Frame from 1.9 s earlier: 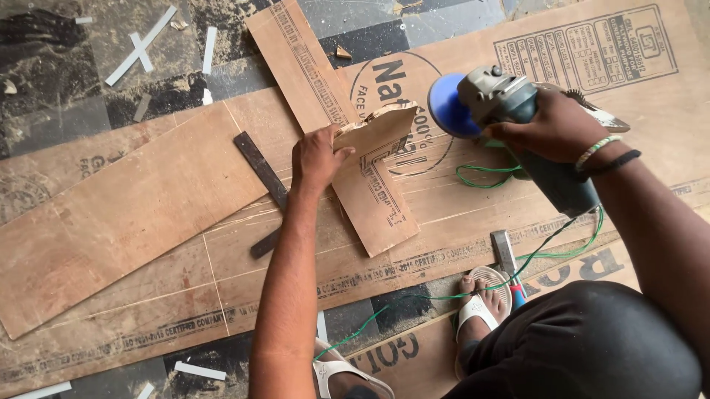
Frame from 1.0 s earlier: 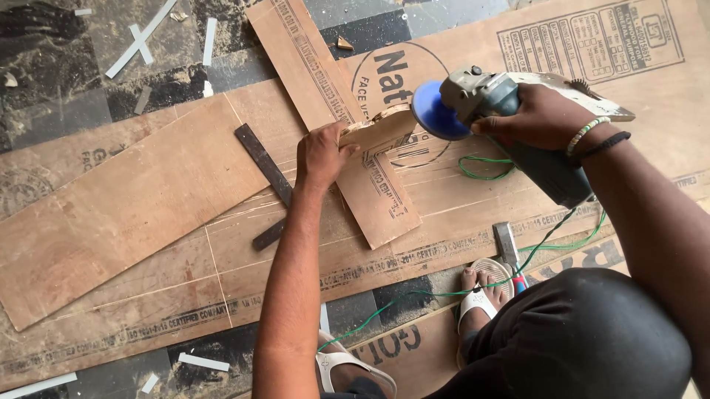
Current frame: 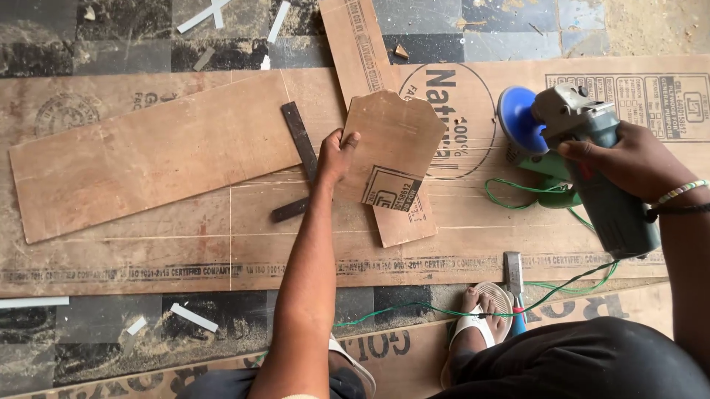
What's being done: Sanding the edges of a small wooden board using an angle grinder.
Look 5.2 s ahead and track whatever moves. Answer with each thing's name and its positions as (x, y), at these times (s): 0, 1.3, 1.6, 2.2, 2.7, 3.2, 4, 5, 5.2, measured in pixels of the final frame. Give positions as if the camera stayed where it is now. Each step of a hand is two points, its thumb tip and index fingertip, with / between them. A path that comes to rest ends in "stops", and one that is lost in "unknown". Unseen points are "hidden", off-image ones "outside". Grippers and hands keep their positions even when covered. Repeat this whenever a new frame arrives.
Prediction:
angle grinder with blue disc: (585, 150) (622, 130) (639, 140) (600, 144) (551, 124) (523, 105) (537, 138) (597, 118) (581, 124)
small plywood board with scalloped edge: (386, 150) (397, 142) (413, 142) (404, 159) (375, 177) (391, 174) (391, 174) (447, 193) (437, 187)
left hand: (359, 132)/(358, 138) (338, 129)/(344, 140) (354, 128)/(354, 150) (364, 163)/(364, 160) (348, 156)/(334, 147) (555, 195)/(520, 172) (615, 228)/(576, 188) (428, 162)/(409, 142) (420, 168)/(396, 145)
right hand: (566, 151)/(582, 154) (622, 128)/(601, 128) (637, 138)/(616, 134) (591, 160)/(581, 143) (543, 133)/(543, 120) (533, 103)/(510, 101) (525, 139)/(534, 119) (580, 135)/(624, 114) (570, 146)/(618, 113)

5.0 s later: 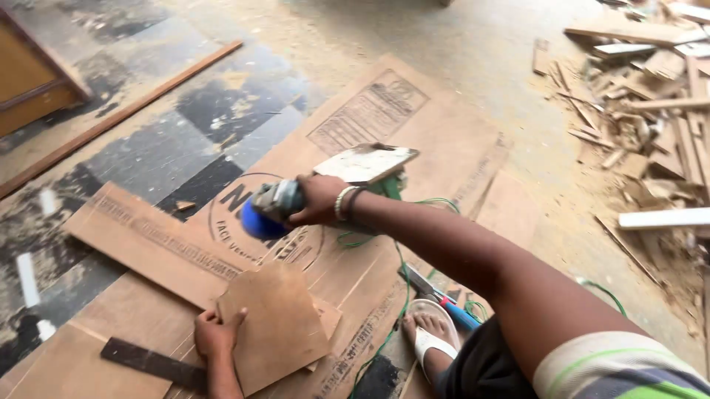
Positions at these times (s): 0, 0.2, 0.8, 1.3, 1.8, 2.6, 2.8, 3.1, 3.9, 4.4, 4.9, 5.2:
angle grinder with blue disc: (291, 205) (285, 218) (287, 187) (280, 189) (294, 213) (276, 218) (286, 227) (297, 244) (287, 247) (283, 250) (282, 250) (282, 258)
small plywood board with scalloped edge: (272, 324) (260, 328) (210, 302) (213, 306) (222, 315) (215, 320) (203, 311) (209, 302) (197, 298) stops
left hand: (243, 310)/(214, 310) (242, 321)/(204, 325) (205, 307)/(187, 301) (206, 303)/(181, 297) (213, 319)/(206, 310) (216, 335)/(205, 328) (210, 318)/(195, 313) (218, 305)/(208, 296) (216, 306)/(215, 293) stops
right hand: (290, 224)/(304, 189) (291, 237)/(299, 193) (276, 208)/(280, 171) (273, 207)/(282, 170) (276, 225)/(291, 190) (262, 240)/(284, 203) (279, 247)/(297, 209) (293, 269)/(315, 221) (294, 278)/(312, 227) (292, 284)/(304, 233) (290, 283)/(302, 230) (289, 289)/(299, 236)

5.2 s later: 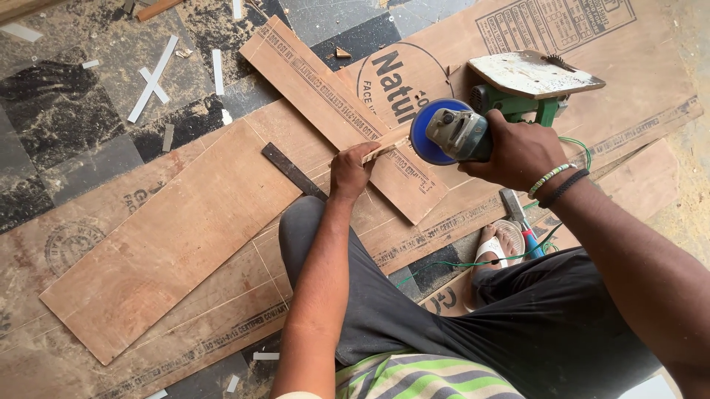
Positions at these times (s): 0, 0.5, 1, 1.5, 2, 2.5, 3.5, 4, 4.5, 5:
angle grinder with blue disc: (468, 140) (469, 135) (462, 140) (494, 126) (473, 129) (477, 120) (477, 134) (496, 128) (479, 128) (480, 126)
left hand: (375, 150)/(376, 141) (377, 147)/(375, 140) (378, 149)/(376, 141) (376, 146)/(372, 139) (374, 144)/(369, 134) (374, 141)/(368, 130) (375, 144)/(368, 135) (363, 146)/(356, 135) stops
right hand: (463, 169)/(493, 126) (464, 166)/(493, 123) (461, 169)/(486, 124) (480, 150)/(514, 106) (463, 157)/(496, 104) (466, 147)/(499, 98) (462, 152)/(493, 112) (478, 133)/(509, 110) (462, 144)/(497, 112) (462, 137)/(497, 109)

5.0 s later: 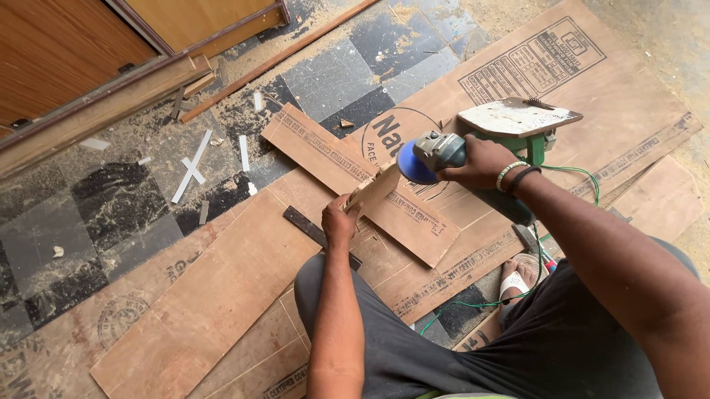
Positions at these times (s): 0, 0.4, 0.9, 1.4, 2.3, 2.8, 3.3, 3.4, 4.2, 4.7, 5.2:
angle grinder with blue disc: (455, 167) (454, 169) (496, 152) (534, 159) (475, 160) (477, 154) (480, 147) (485, 151) (499, 147) (507, 91) (453, 153)
small plywood board with scalloped edge: (372, 191) (373, 191) (374, 192) (380, 212) (365, 189) (365, 189) (365, 189) (365, 189) (362, 167) (359, 163) (341, 206)
left hand: (362, 202)/(352, 194) (361, 203)/(351, 194) (350, 187)/(344, 192) (354, 189)/(354, 204) (504, 206)/(475, 207) (514, 205)/(482, 205) (439, 198)/(415, 203) (423, 198)/(381, 193) (333, 165)/(332, 175) (336, 146)/(329, 170) (327, 164)/(315, 196)
right hand: (440, 178)/(467, 152) (439, 175)/(466, 155) (476, 155)/(494, 143) (519, 167)/(530, 146) (488, 153)/(462, 165) (495, 143)/(468, 162) (498, 134)/(470, 153) (500, 137)/(472, 153) (517, 136)/(485, 147) (504, 97)/(495, 96) (448, 148)/(445, 152)

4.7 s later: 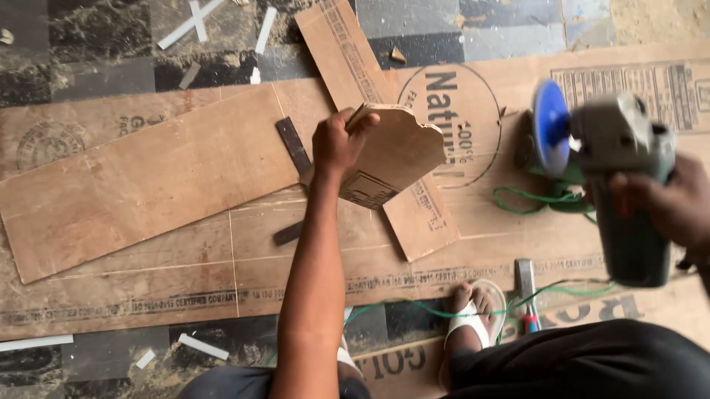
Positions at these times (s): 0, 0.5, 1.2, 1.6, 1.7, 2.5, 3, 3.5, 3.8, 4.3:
angle grinder with blue disc: (619, 172) (500, 197) (490, 200) stops
small plywood board with scalloped edge: (387, 153) (341, 185) (330, 174) stops
left hand: (374, 115)/(354, 132) (355, 126)/(325, 150) (363, 128)/(325, 143) (361, 129)/(326, 145) (360, 128)/(326, 144) (367, 131)/(329, 145) (368, 130)/(332, 145) (366, 134)/(330, 148) (364, 136)/(327, 149) (369, 136)/(330, 149)
right hand: (610, 178)/(599, 165) (498, 193)/(493, 188) (480, 204)/(481, 194) (484, 203)/(489, 195) (485, 203)/(491, 197) (483, 203)/(490, 197) (482, 204)/(494, 201) (485, 206)/(491, 195) stops

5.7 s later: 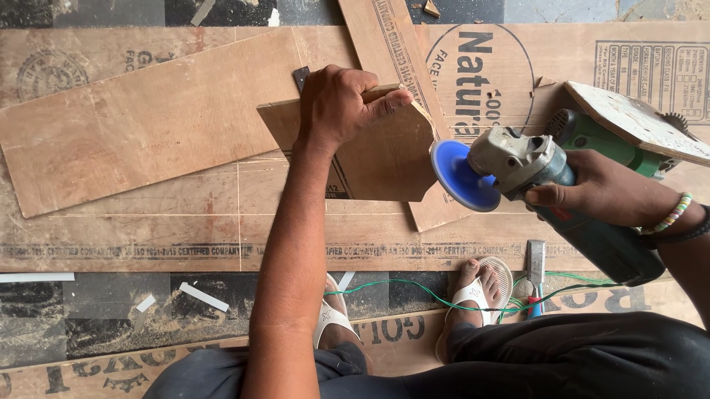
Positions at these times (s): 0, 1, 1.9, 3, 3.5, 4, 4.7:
angle grinder with blue disc: (544, 193) (644, 187) (614, 195) (614, 201) (615, 211) (608, 210) (625, 230)
small plywood board with scalloped edge: (357, 146) (390, 170) (391, 186) (448, 194) (468, 149) (465, 157) (477, 160)
left hand: (408, 101)/(360, 112) (384, 176)/(353, 143) (369, 171)/(347, 168) (424, 200)/(406, 186) (443, 174)/(429, 166) (443, 178)/(434, 166) (444, 179)/(439, 166)
right hand: (527, 198)/(535, 189) (646, 192)/(618, 182) (618, 200)/(584, 199) (632, 202)/(592, 194) (601, 230)/(608, 202) (582, 227)/(609, 196) (605, 240)/(627, 212)

